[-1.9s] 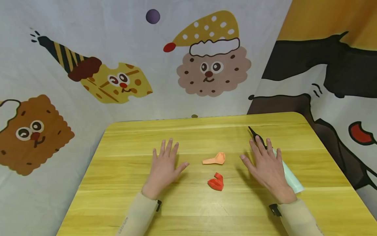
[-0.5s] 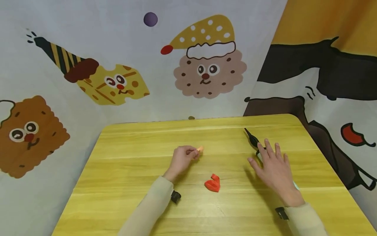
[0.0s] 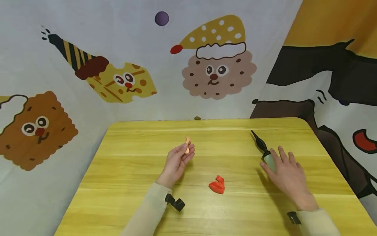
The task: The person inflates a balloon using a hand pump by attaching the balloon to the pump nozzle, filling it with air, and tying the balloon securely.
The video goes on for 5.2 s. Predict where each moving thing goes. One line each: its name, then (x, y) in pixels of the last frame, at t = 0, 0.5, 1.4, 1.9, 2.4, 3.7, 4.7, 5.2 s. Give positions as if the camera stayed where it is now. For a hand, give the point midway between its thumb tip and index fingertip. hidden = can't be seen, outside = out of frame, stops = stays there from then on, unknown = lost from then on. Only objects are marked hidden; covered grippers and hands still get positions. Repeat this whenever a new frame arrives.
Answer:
peach balloon: (188, 144) (183, 144) (183, 139) (182, 134) (183, 133) (186, 132) (182, 127) (185, 126)
mint green hand pump: (269, 160) (270, 161) (250, 159) (228, 162) (224, 165) (218, 163) (213, 159) (218, 157)
left hand: (189, 144) (187, 144) (185, 138) (184, 133) (186, 132) (196, 135) (191, 128) (189, 134)
right hand: (268, 157) (278, 167) (256, 159) (236, 166) (231, 171) (222, 168) (216, 165) (220, 164)

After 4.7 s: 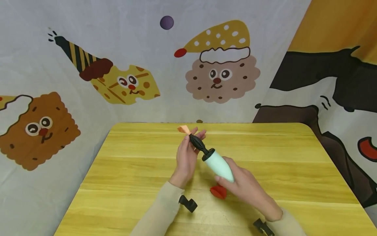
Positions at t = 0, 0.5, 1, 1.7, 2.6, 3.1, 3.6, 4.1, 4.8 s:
right hand: (218, 169) (222, 168) (221, 169) (224, 166) stops

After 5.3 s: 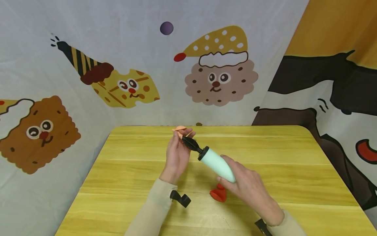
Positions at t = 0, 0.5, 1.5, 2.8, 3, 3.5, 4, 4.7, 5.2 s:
peach balloon: (180, 130) (174, 134) (165, 121) (162, 119) (172, 117) (154, 111) (173, 119) (160, 119) (168, 124)
mint green hand pump: (214, 162) (208, 165) (204, 169) (205, 171) (205, 165) (204, 171) (206, 168) (208, 177) (203, 170)
left hand: (180, 131) (177, 135) (173, 134) (177, 129) (186, 133) (171, 125) (187, 136) (178, 135) (183, 138)
right hand: (220, 169) (214, 174) (209, 179) (210, 184) (209, 180) (210, 185) (210, 182) (213, 190) (208, 183)

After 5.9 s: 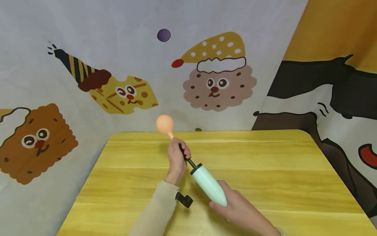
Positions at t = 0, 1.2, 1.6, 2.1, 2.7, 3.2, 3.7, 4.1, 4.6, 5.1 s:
peach balloon: (165, 125) (162, 124) (146, 120) (167, 120) (146, 120) (159, 120) (157, 123) (161, 120) (164, 124) (152, 126)
mint green hand pump: (206, 181) (199, 171) (208, 183) (205, 173) (210, 187) (204, 176) (203, 177) (210, 185) (202, 175) (211, 188)
left hand: (180, 142) (178, 140) (164, 134) (184, 139) (162, 134) (176, 139) (174, 140) (176, 139) (182, 143) (168, 141)
right hand: (211, 194) (205, 185) (215, 197) (208, 185) (214, 199) (207, 187) (206, 188) (213, 195) (205, 185) (215, 200)

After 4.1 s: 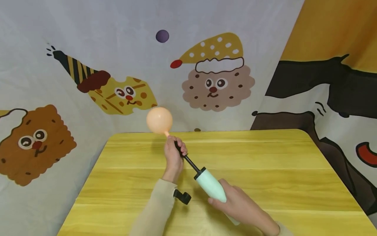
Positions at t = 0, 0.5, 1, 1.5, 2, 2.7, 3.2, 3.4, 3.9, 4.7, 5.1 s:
peach balloon: (160, 121) (163, 125) (151, 127) (164, 126) (152, 128) (163, 129) (148, 124) (155, 126) (156, 127) (165, 123) (144, 125)
mint green hand pump: (210, 184) (201, 174) (210, 188) (203, 177) (211, 190) (200, 178) (208, 186) (205, 185) (200, 181) (202, 177) (205, 184)
left hand: (175, 139) (181, 143) (168, 141) (182, 146) (170, 143) (180, 147) (167, 141) (175, 145) (172, 145) (181, 147) (165, 141)
right hand: (212, 195) (204, 185) (215, 199) (206, 189) (215, 201) (203, 188) (213, 197) (209, 195) (204, 191) (204, 188) (209, 193)

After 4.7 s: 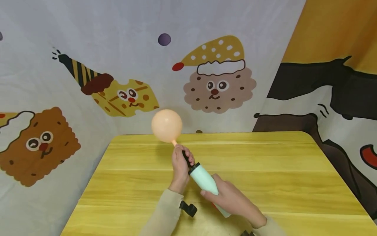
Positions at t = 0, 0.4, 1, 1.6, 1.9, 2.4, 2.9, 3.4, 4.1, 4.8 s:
peach balloon: (167, 125) (147, 126) (161, 130) (148, 126) (149, 124) (162, 130) (144, 131) (162, 132) (150, 129) (162, 134)
mint green hand pump: (203, 179) (206, 185) (205, 182) (208, 185) (210, 189) (202, 180) (209, 191) (207, 188) (210, 188) (204, 183)
left hand: (183, 148) (167, 142) (181, 148) (170, 143) (168, 143) (180, 150) (166, 146) (179, 153) (171, 147) (182, 154)
right hand: (205, 189) (210, 195) (208, 192) (211, 195) (213, 197) (204, 188) (213, 200) (211, 197) (215, 198) (208, 193)

